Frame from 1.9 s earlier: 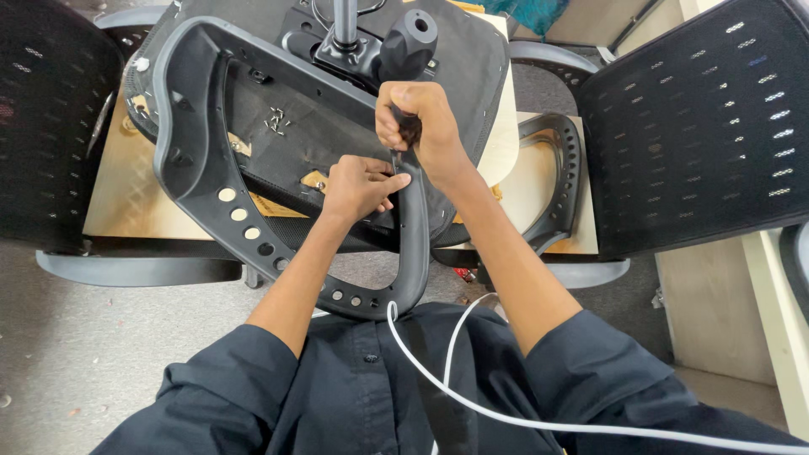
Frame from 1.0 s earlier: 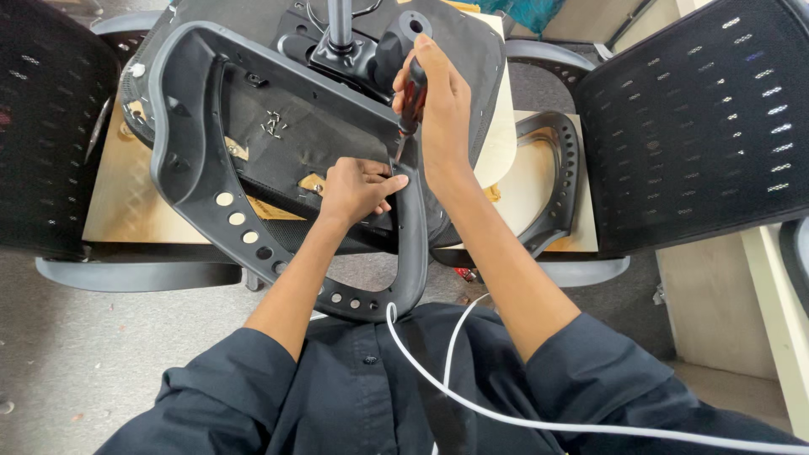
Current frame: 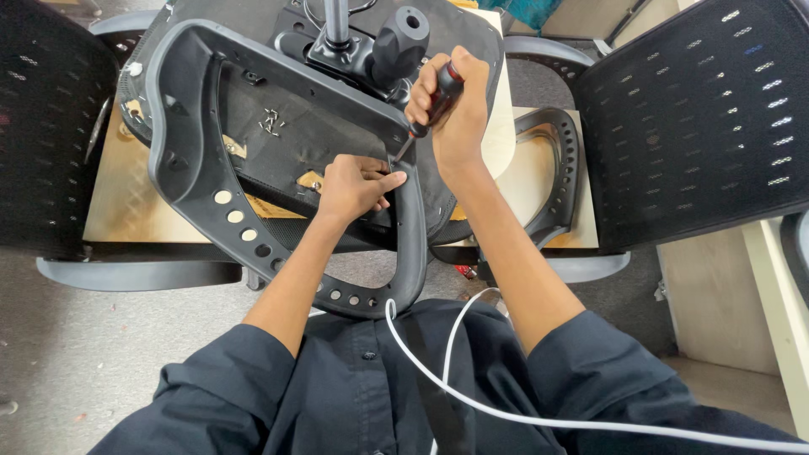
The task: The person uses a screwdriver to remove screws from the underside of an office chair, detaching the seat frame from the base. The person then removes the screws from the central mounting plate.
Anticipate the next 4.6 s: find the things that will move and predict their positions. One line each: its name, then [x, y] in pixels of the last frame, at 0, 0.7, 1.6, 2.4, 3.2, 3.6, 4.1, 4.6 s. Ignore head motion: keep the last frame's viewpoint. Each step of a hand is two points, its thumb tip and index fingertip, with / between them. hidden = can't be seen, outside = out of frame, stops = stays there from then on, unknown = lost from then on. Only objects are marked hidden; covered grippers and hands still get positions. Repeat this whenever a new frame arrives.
red and black screwdriver: [429, 111] [411, 114] [398, 119] [404, 125] [398, 122] [406, 118] [398, 114] [421, 118]
right hand: [463, 54]/[438, 91] [427, 61]/[405, 102] [407, 74]/[387, 114] [405, 87]/[397, 118] [400, 76]/[385, 100] [413, 72]/[402, 111] [398, 61]/[386, 85] [386, 98]/[404, 102]

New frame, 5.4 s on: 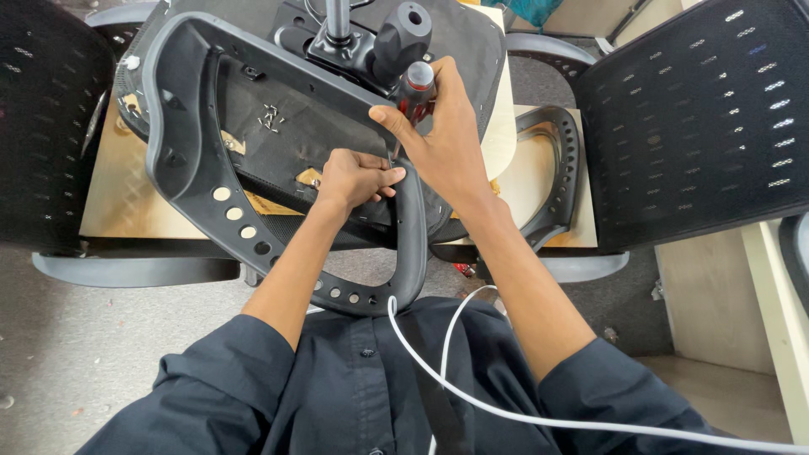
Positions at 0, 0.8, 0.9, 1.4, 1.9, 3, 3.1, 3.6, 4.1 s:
red and black screwdriver: [411, 106] [403, 98] [403, 97] [417, 98] [412, 101] [416, 96] [419, 97] [427, 99] [420, 105]
right hand: [372, 114]/[415, 91] [383, 114]/[403, 74] [387, 114]/[403, 74] [391, 109]/[407, 70] [395, 116]/[416, 82] [406, 113]/[414, 64] [401, 109]/[416, 68] [420, 115]/[426, 62] [399, 121]/[418, 65]

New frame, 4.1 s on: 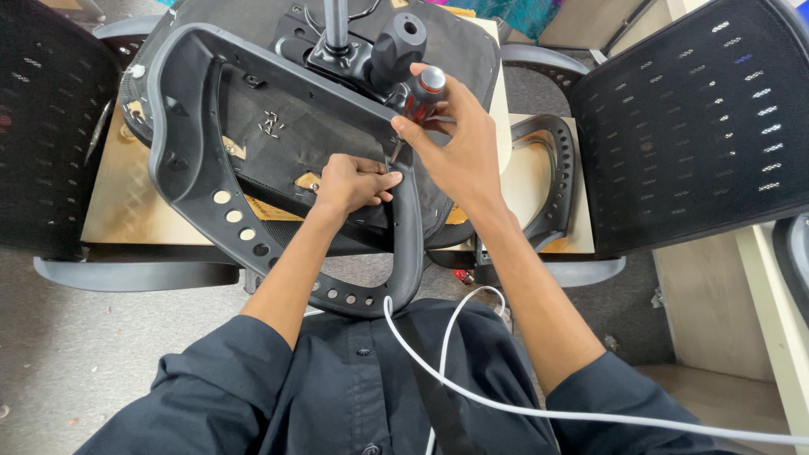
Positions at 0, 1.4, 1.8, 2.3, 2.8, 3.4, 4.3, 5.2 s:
red and black screwdriver: [417, 109] [439, 114] [442, 114] [435, 130] [425, 160] [437, 177] [454, 223] [337, 266]
black plastic loop frame with holes: [216, 203] [217, 199] [217, 199] [217, 199] [217, 199] [217, 199] [221, 214] [67, 291]
small metal screw: hidden [388, 160] [389, 161] [363, 152] [280, 136] [290, 166] stops
left hand: [396, 175]/[387, 175] [395, 167]/[382, 156] [395, 167]/[390, 157] [363, 156]/[358, 149] [280, 137]/[272, 123] [240, 160]/[227, 147] [265, 220]/[266, 219] [130, 286]/[153, 287]
right hand: [397, 125]/[415, 70] [431, 124]/[460, 64] [432, 124]/[462, 67] [434, 129]/[469, 109] [428, 161]/[457, 141] [452, 162]/[467, 148] [411, 201]/[437, 214] [297, 255]/[310, 253]

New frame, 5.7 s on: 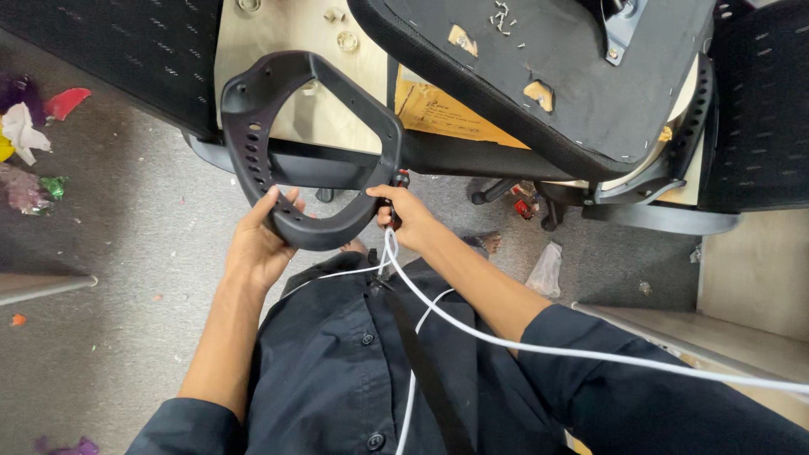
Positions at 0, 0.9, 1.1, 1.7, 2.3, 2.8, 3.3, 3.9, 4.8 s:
red and black screwdriver: [397, 212] [411, 200] [422, 202] [408, 180] [448, 116] [585, 31] outside outside outside
black plastic loop frame with holes: [248, 133] [255, 62] [263, 62] [229, 47] stops
left hand: [270, 191]/[287, 192] [285, 156]/[248, 154] [288, 156]/[251, 155] [313, 165]/[283, 162] [363, 93]/[350, 81] [414, 110]/[406, 95] [459, 112]/[452, 96] [486, 116]/[478, 99] [464, 86]/[485, 42]
right hand: [371, 192]/[381, 192] [390, 179]/[390, 185] [400, 180]/[401, 185] [376, 155]/[376, 176] [453, 70]/[438, 85] outside outside outside outside

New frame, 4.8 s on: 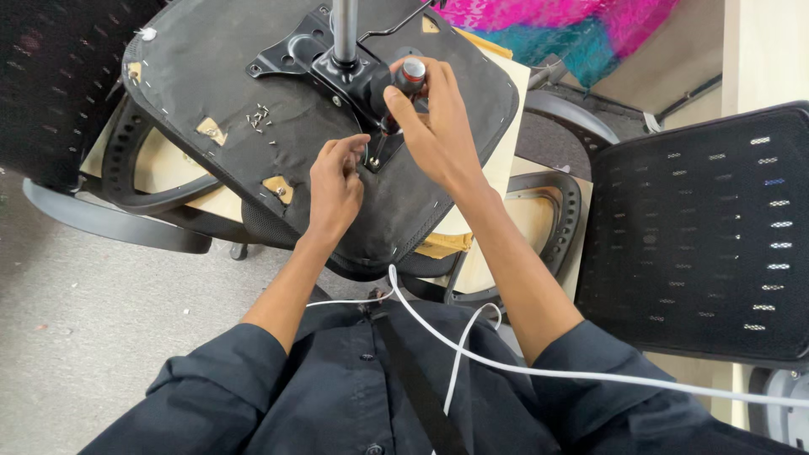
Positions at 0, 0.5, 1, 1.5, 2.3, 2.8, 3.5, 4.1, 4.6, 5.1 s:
red and black screwdriver: [397, 104] [396, 95] [404, 95] [383, 91] [381, 85] [380, 85] [382, 82] [382, 77] [381, 82] [378, 93]
left hand: [346, 171]/[363, 140] [360, 151]/[365, 140] [378, 151]/[380, 142] [362, 150]/[372, 138] [365, 146]/[372, 135] [365, 143]/[369, 136] [367, 143]/[369, 138] [355, 126]/[363, 119] [370, 141]/[365, 135] [365, 144]/[367, 142]
right hand: [392, 91]/[398, 68] [395, 103]/[403, 57] [388, 100]/[393, 72] [373, 108]/[373, 63] [370, 95]/[372, 54] [370, 98]/[373, 56] [366, 90]/[376, 58] [367, 84]/[379, 47] [368, 90]/[388, 50] [362, 100]/[378, 70]

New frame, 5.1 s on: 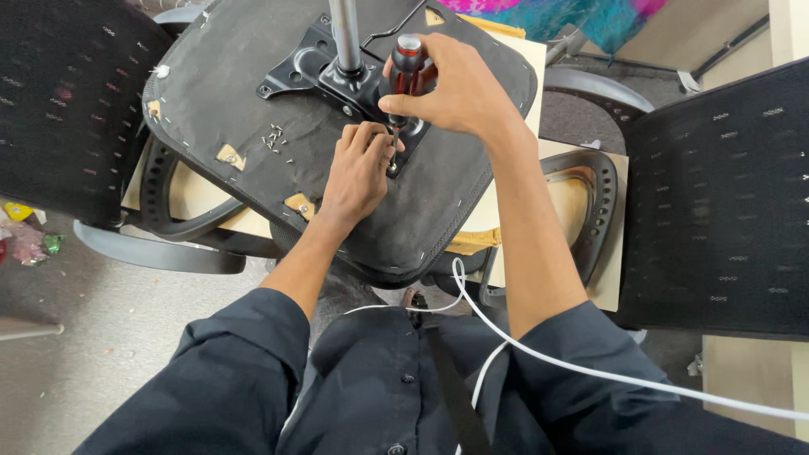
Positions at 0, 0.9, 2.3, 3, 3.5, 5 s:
left hand: [394, 148]/[396, 145] [398, 147]/[390, 141] [400, 127]/[403, 104] [401, 127]/[396, 97] [403, 126]/[395, 104] [405, 126]/[390, 97]
right hand: [386, 105]/[397, 71] [397, 104]/[404, 57] [396, 106]/[396, 69] [398, 111]/[380, 61] [403, 110]/[388, 68] [396, 104]/[406, 62]

